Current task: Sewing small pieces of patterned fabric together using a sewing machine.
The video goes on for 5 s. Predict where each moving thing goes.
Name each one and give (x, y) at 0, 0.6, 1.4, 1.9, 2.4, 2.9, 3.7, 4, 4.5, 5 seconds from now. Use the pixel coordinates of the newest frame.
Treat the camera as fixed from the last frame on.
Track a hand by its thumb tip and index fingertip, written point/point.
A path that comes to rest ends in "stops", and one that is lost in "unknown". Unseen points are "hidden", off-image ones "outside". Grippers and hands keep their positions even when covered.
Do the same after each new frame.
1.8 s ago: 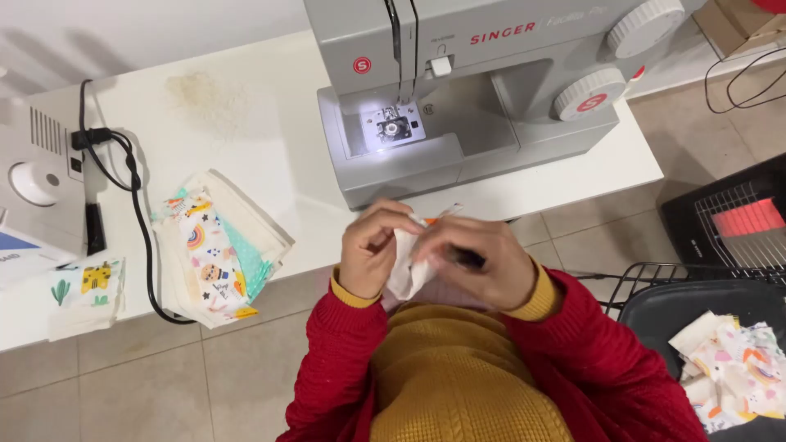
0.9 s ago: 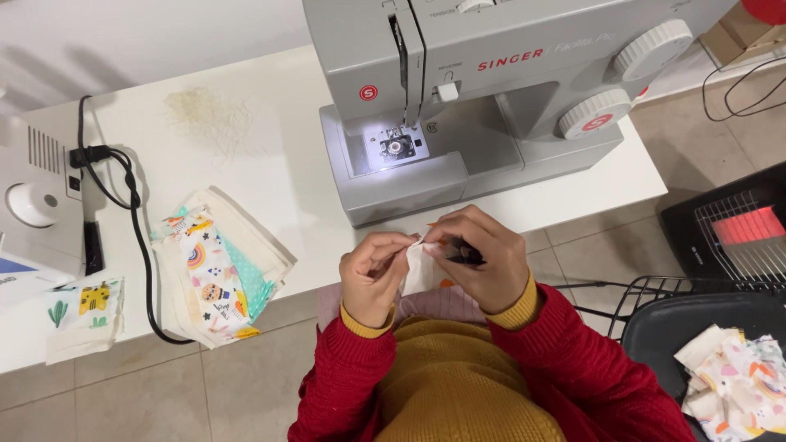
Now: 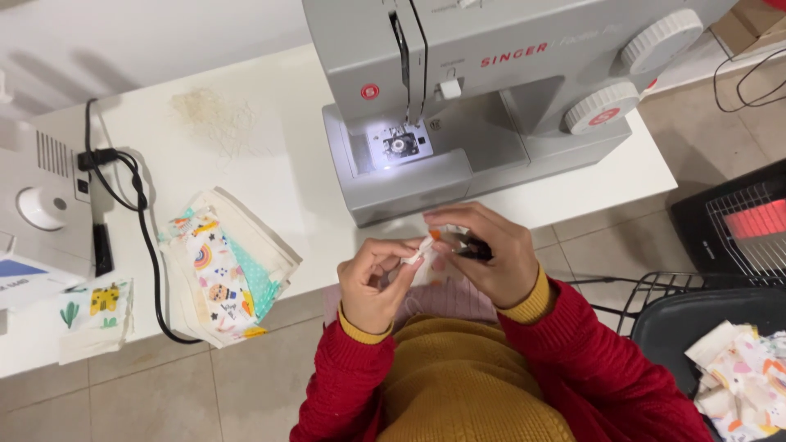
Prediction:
small white patterned fabric piece: (430, 255) (410, 269) (376, 166) (362, 172) (367, 162) (369, 164) (385, 155) (368, 154) (366, 155) (361, 154)
black thread snips: (468, 247) (447, 226) (394, 125) (389, 139) (402, 130) (420, 145) (432, 155) (428, 155) (459, 188) (421, 154)
left hand: (417, 259)/(406, 251) (413, 249)/(393, 220) (376, 162)/(376, 145) (342, 155)/(338, 144) (352, 131)/(357, 123) (260, 115)/(261, 111) (384, 191)/(394, 151) (396, 187)/(396, 141) (387, 182)/(388, 148) (385, 176)/(390, 139)
right hand: (436, 246)/(433, 217) (426, 241)/(425, 225) (404, 162)/(408, 133) (420, 156)/(390, 148) (410, 156)/(393, 142) (419, 161)/(405, 151) (422, 155)/(405, 145) (431, 157)/(406, 150) (469, 223)/(458, 201) (456, 207)/(454, 183)

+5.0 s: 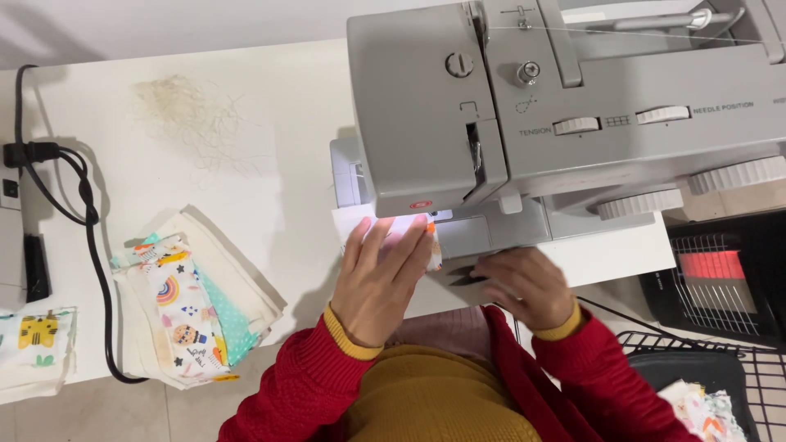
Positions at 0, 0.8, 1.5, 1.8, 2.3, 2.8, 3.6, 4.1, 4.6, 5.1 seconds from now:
small white patterned fabric piece: (387, 236) (376, 212) (375, 213) (380, 213) (380, 217) (376, 218) stops
left hand: (412, 260)/(425, 228) (432, 248)/(421, 201) (419, 252)/(419, 217) (412, 250)/(403, 228) (406, 243)/(404, 234) (410, 244)/(414, 229) (416, 231)/(413, 203) (415, 230)/(409, 206) (414, 229)/(413, 205) (414, 232)/(416, 204)
right hand: (480, 289)/(484, 269) (489, 172)/(486, 151) (468, 180)/(464, 155) (460, 237)/(430, 221) (452, 252)/(426, 234) (448, 259)/(431, 248) (445, 242)/(423, 226) (532, 228)/(503, 211) (496, 206)/(482, 209) (503, 207)/(483, 212)

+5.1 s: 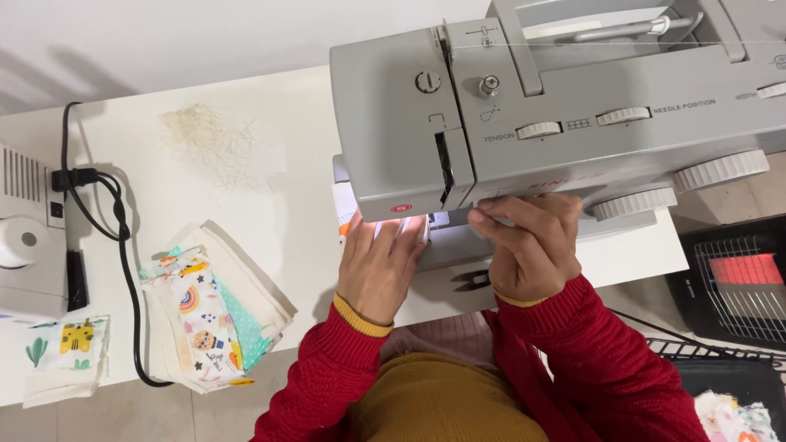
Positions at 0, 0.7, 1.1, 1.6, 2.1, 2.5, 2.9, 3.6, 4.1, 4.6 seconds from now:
small white patterned fabric piece: (378, 223) (382, 221) (384, 222) (383, 221) (383, 221) (384, 219) (380, 218) (346, 199) (341, 189) (337, 189)
left hand: (419, 241)/(419, 213) (417, 244)/(416, 221) (414, 244)/(422, 219) (416, 247)/(419, 216) (418, 245)/(417, 217) (412, 250)/(409, 223) (410, 253)/(407, 225) (409, 249)/(407, 220) (410, 240)/(400, 217) (409, 231)/(397, 228)
right hand: (499, 213)/(478, 218) (447, 228)/(431, 216) (450, 227)/(432, 214) (451, 227)/(438, 215) (449, 229)/(439, 213) (453, 228)/(437, 215) (449, 230)/(427, 218) (450, 227)/(429, 215) (452, 228)/(433, 214) (515, 231)/(487, 210)

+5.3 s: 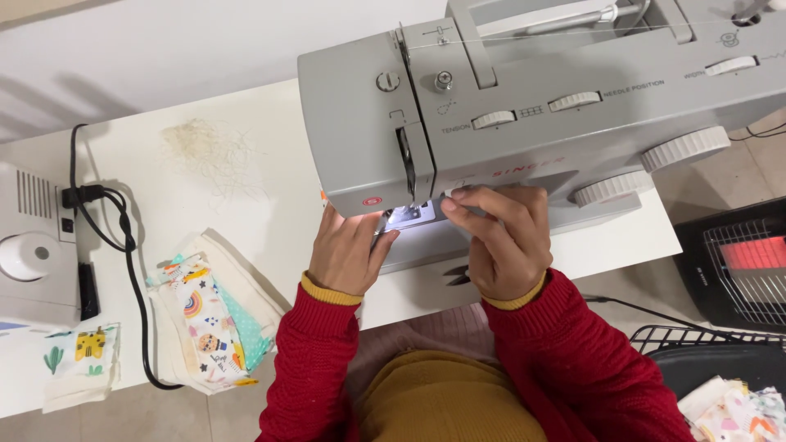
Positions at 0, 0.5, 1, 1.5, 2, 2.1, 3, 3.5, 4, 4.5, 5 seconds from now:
small white patterned fabric piece: (325, 199) (329, 202) (333, 204) (380, 236) (368, 238) (369, 237) (297, 323) (289, 324) (331, 317) (310, 305) (322, 291)
black thread snips: (459, 275) (459, 275) (459, 275) (459, 275) (464, 276) (466, 274) (345, 300) (359, 287) (354, 266) (348, 316) (324, 328)
left hand: (394, 233)/(383, 218) (398, 239)/(375, 213) (399, 235)/(371, 213) (394, 278)/(386, 246) (333, 203)/(325, 204) (328, 204)/(325, 208) (248, 331)/(257, 353) (251, 342)/(258, 346) (303, 365)/(317, 358) (261, 352)/(277, 347) (294, 371)/(300, 362)
right hand: (479, 214)/(450, 204) (481, 225)/(457, 216) (441, 148)/(432, 138) (453, 153)/(452, 133) (462, 297)/(464, 269) (465, 297)/(468, 268) (332, 281)/(333, 318) (321, 312)/(321, 291) (322, 291)/(329, 280) (344, 323)/(331, 309) (324, 344)/(324, 317)

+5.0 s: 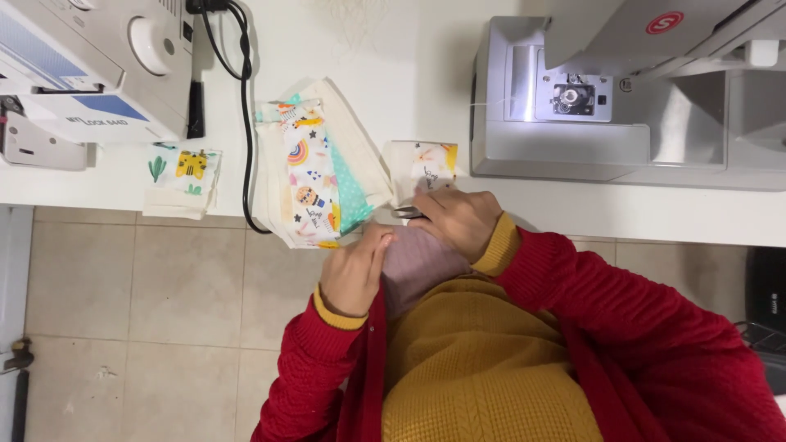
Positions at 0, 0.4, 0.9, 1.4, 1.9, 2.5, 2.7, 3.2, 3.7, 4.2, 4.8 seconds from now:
small white patterned fabric piece: (421, 174) (419, 177) (417, 178) (417, 198) (413, 187) (527, 157) (532, 158) (544, 151) (540, 131) (552, 125) (553, 120)
black thread snips: (411, 212) (408, 214) (447, 204) (551, 229) (570, 213) hidden hidden hidden (712, 144) stops
left hand: (384, 237)/(389, 232) (392, 249)/(398, 247) (358, 153)/(373, 156) (323, 43)/outside (401, 179)/(395, 149) (520, 163)/(516, 140) (514, 117)/(512, 102) (456, 62)/(442, 65) (419, 66)/(415, 28) (528, 149)/(545, 117) (522, 131)/(559, 92)
right hand: (413, 225)/(420, 198) (409, 222)/(417, 199) (438, 219)/(449, 196) (537, 241)/(536, 208) (531, 232)/(541, 200) (547, 192)/(552, 177) (539, 185)/(545, 153) (550, 179)/(557, 150) (543, 156)/(550, 127) (560, 129)/(563, 108) (618, 65)/(623, 44)

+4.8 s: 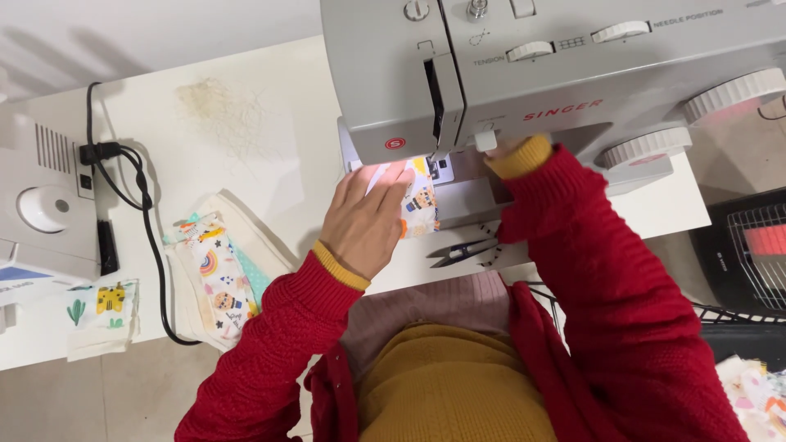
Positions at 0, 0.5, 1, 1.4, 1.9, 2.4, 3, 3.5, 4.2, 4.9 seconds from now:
left hand: (392, 209)/(406, 173) (398, 214)/(410, 172) (398, 217)/(412, 172) (397, 206)/(410, 178) (397, 208)/(416, 177) (392, 206)/(416, 175) (391, 203)/(419, 172) (390, 203)/(419, 178) (401, 196)/(401, 174) (394, 185)/(389, 167)
right hand: (474, 119)/(471, 101) (469, 122)/(466, 105) (455, 139)/(454, 121) (433, 231)/(423, 218) (431, 235)/(421, 226) (440, 232)/(440, 229) (484, 175)/(472, 169) (485, 171)/(469, 162) (450, 227)/(422, 208) (450, 226)/(423, 199)

